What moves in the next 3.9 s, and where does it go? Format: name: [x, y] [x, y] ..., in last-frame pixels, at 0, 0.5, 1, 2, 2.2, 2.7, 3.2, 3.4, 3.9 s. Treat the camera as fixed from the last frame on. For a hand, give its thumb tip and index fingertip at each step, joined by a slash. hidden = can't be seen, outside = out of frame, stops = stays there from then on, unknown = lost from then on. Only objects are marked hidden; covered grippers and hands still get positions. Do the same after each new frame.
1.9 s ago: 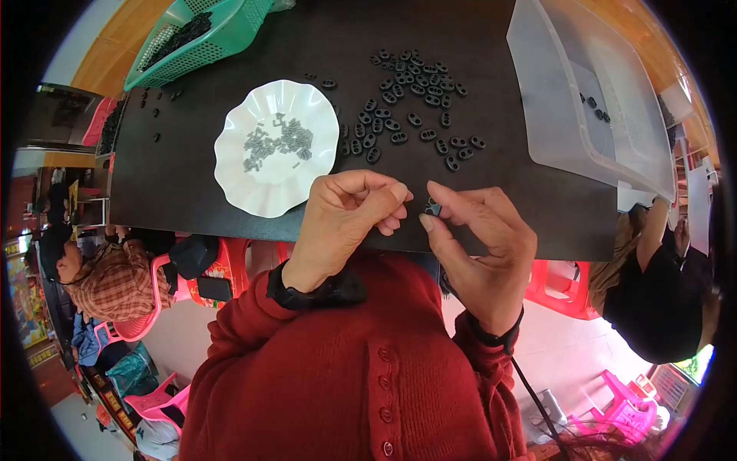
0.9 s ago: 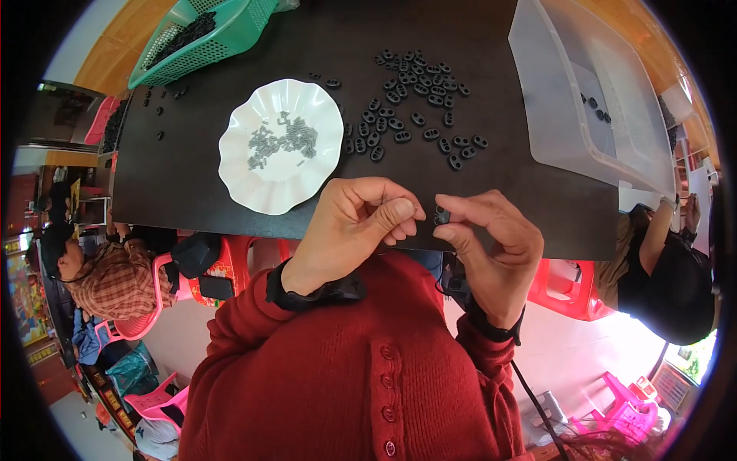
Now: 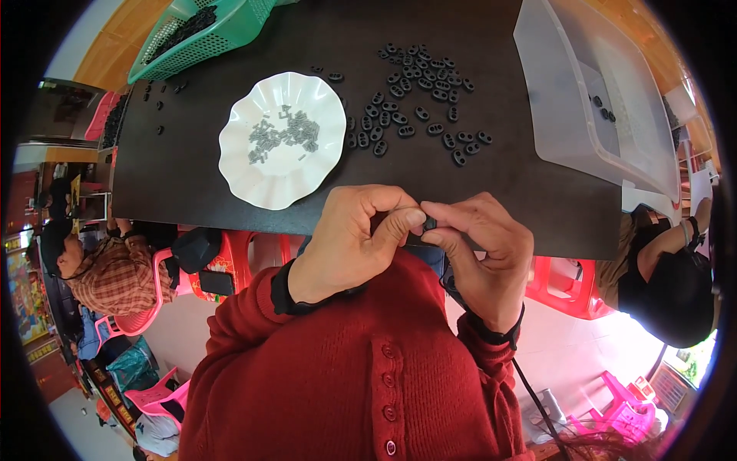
black plastic cord-lock plunger: [430, 222] [453, 200] [464, 200] [563, 215] [551, 218] [526, 231] [516, 227] [519, 226] [533, 209]
small metal spring: [436, 205] [440, 198] [488, 203] [556, 212] [542, 215] [516, 230] [506, 227] [511, 225] [525, 206]
black oval cord-lock shell: [458, 158] [458, 158] [458, 158] [489, 174] [488, 198] [474, 215] [472, 213] [471, 212] [482, 206]
left hand: [418, 225]/[415, 237] [412, 194]/[427, 214] [448, 205]/[451, 209] [511, 190]/[506, 185] [517, 209]/[516, 213] [489, 226]/[491, 227] [486, 232]/[490, 228] [478, 219]/[485, 225] [486, 230]/[494, 228]
right hand: [431, 245]/[430, 216] [447, 227]/[452, 196] [458, 222]/[464, 193] [554, 234]/[565, 211] [541, 242]/[551, 216] [516, 256]/[524, 228] [518, 251]/[507, 223] [519, 251]/[511, 223] [534, 237]/[523, 205]

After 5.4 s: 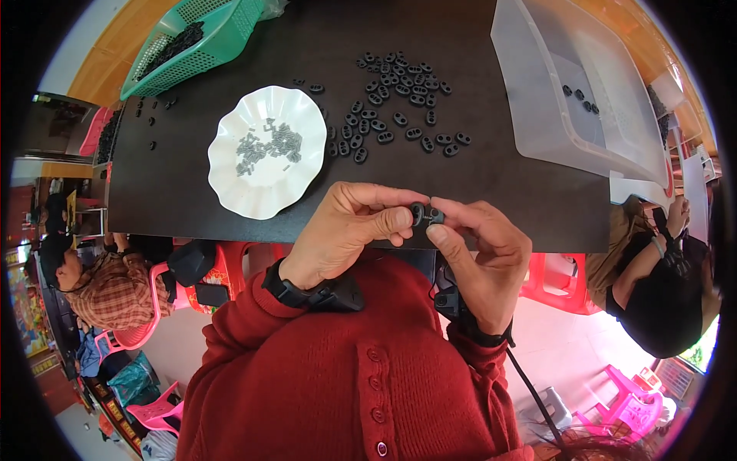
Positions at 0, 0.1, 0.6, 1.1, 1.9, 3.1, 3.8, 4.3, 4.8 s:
black plastic cord-lock plunger: [435, 216] [432, 219] [425, 237] [431, 239] [408, 243] [386, 252] [386, 248] [395, 237] [400, 238]
black oval cord-lock shell: [418, 213] [419, 218] [417, 233] [424, 234] [402, 240] [381, 250] [384, 247] [393, 236] [398, 237]
left hand: [401, 228]/[417, 212] [404, 234]/[416, 216] [403, 247]/[416, 225] [406, 253]/[420, 230] [386, 265]/[399, 239] [369, 273]/[379, 252] [372, 266]/[384, 249] [378, 260]/[387, 233] [384, 259]/[394, 236]
right hand: [431, 246]/[435, 213] [429, 249]/[433, 217] [421, 265]/[426, 237] [430, 258]/[439, 227] [410, 264]/[397, 219] [386, 270]/[373, 233] [386, 263]/[378, 233] [408, 250]/[381, 215] [404, 254]/[384, 218]

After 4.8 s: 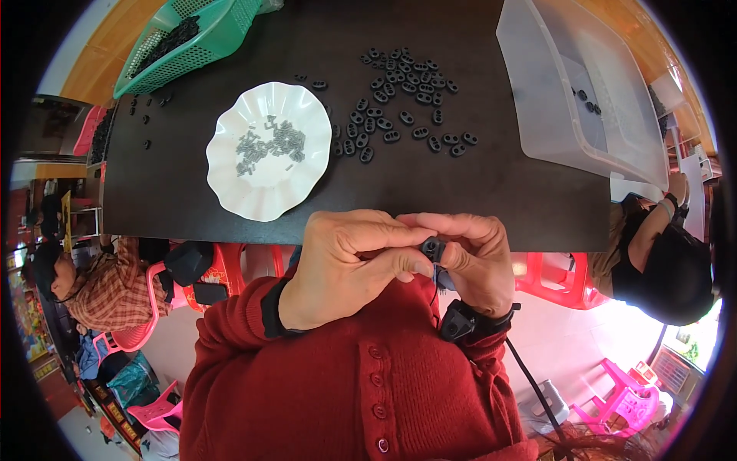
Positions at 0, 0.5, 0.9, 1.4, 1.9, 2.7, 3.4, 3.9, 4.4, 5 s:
black plastic cord-lock plunger: [433, 248] [444, 241] [447, 228] hidden hidden hidden hidden hidden hidden hidden
black oval cord-lock shell: [431, 247] [441, 240] [446, 226] hidden hidden hidden hidden hidden hidden hidden
black plastic cord-lock plunger: [301, 77] [301, 77] [301, 77] [301, 77] [301, 77] [301, 77] [301, 77] hidden hidden [335, 186]
left hand: [415, 268]/[427, 245] [424, 262]/[436, 237] [429, 257]/[444, 225] [275, 196]/[298, 192] [204, 220]/[225, 201] [198, 235]/[198, 221] [216, 227]/[211, 211] [235, 212]/[231, 199] [253, 199]/[249, 188] [252, 183]/[269, 175]
right hand: [439, 266]/[416, 228] [462, 260]/[437, 218] [453, 254]/[455, 232] [607, 136]/[615, 127] [334, 130]/[343, 123] [265, 128]/[269, 118] [244, 130]/[245, 130] [267, 86]/[257, 79] [347, 73]/[338, 71] [285, 181]/[279, 165]

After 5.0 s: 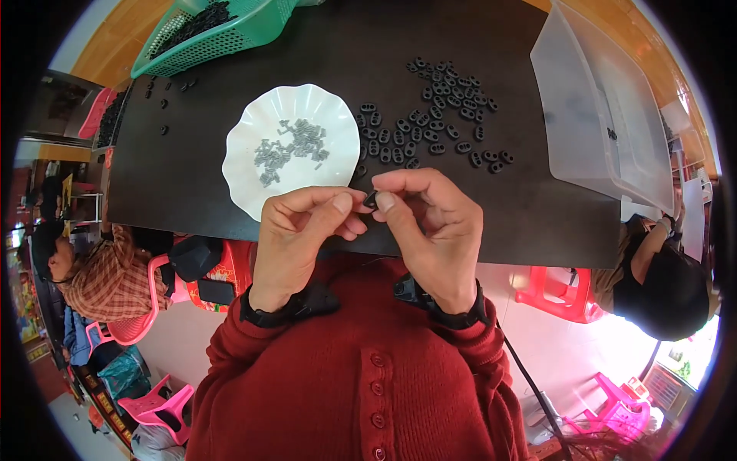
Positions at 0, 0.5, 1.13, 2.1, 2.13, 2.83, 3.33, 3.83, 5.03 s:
black plastic cord-lock plunger: [371, 199] [387, 207] [391, 215] [408, 227] [410, 224] [413, 205] [408, 215] [427, 193] [416, 199]
left hand: [343, 210]/[357, 203] [358, 224]/[367, 217] [345, 221]/[362, 227] [360, 224]/[363, 244] [358, 221]/[361, 244] [325, 219]/[338, 236] [271, 263]/[285, 267] [285, 176]/[280, 168] [345, 192]/[357, 189]
right hand: [381, 213]/[376, 197] [388, 232]/[380, 198] [371, 240]/[366, 216] [358, 262]/[357, 228] [358, 259]/[358, 228] [337, 241]/[341, 214] [311, 284]/[301, 264] [386, 226]/[388, 206] [379, 235]/[386, 199]

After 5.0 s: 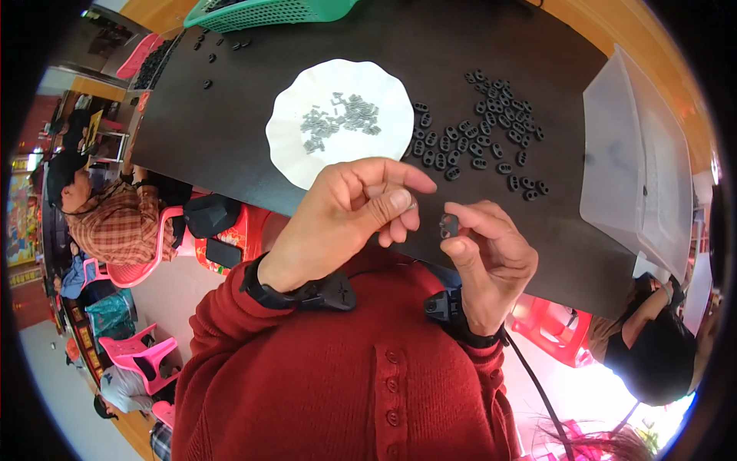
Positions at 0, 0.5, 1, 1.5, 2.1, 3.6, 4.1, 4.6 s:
black plastic cord-lock plunger: [449, 226] [457, 237] [473, 235] [504, 229] [560, 232] [561, 249] [543, 259] [517, 264]
small metal spring: hidden [448, 235] [468, 233] [494, 229] [552, 230] [553, 245] hidden hidden
black oval cord-lock shell: [451, 174] [451, 174] [451, 174] [451, 174] hidden [492, 235] [489, 246] [478, 254]
left hand: [410, 204]/[420, 204] [443, 236]/[448, 211] [460, 232]/[462, 213] [472, 229]/[479, 239] [499, 218]/[506, 191] [532, 256]/[533, 239] [526, 267]/[529, 247] [498, 268]/[511, 255]
right hand: [434, 256]/[450, 221] [444, 264]/[457, 231] [458, 259]/[469, 231] [492, 251]/[502, 224] [548, 248]/[559, 231] [546, 270]/[563, 246] [528, 279]/[546, 256] [507, 291]/[521, 264]

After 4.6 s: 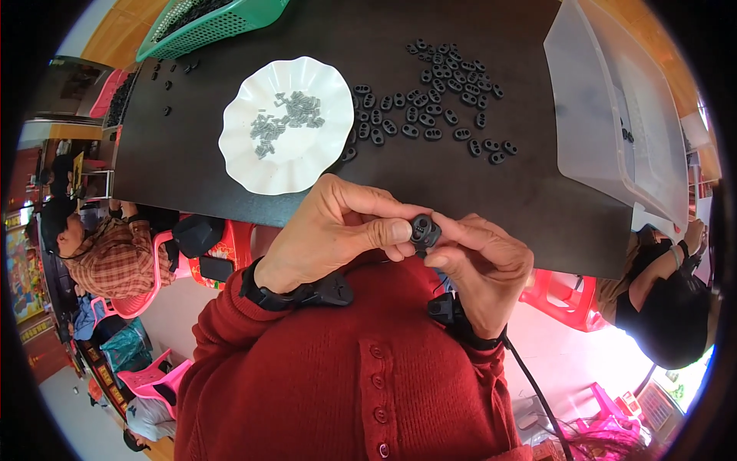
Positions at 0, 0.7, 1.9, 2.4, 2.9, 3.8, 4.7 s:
black plastic cord-lock plunger: [430, 234] [408, 262] hidden hidden hidden hidden hidden
black oval cord-lock shell: [423, 228] [404, 258] hidden hidden hidden hidden hidden
left hand: [403, 243]/[422, 225] [392, 267]/[408, 259] [357, 211]/[383, 183] [238, 170]/[233, 155] [252, 160]/[253, 148] [244, 167]/[248, 154] [277, 168]/[297, 154]
right hand: [421, 269]/[432, 234] [410, 288]/[402, 252] [624, 183]/[638, 154] [582, 165]/[588, 133] [450, 185]/[452, 166] [407, 157]/[413, 143] [304, 166]/[294, 156]

